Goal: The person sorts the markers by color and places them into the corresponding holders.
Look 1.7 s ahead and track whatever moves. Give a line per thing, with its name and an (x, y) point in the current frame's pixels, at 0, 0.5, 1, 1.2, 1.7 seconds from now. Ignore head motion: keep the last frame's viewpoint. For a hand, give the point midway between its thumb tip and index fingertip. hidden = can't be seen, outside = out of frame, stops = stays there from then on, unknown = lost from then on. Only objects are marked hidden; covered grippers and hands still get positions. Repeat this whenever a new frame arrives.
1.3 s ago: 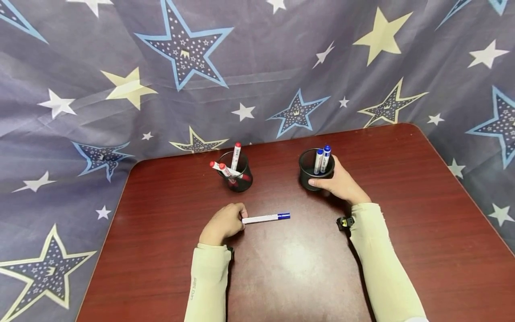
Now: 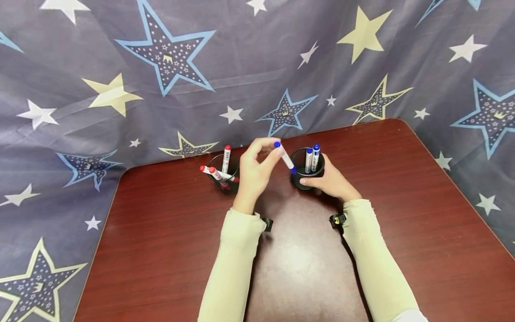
white marker with blue cap: (285, 157) (299, 162) stops
left hand: (274, 146) (293, 150) (298, 152) (298, 152) (297, 147)

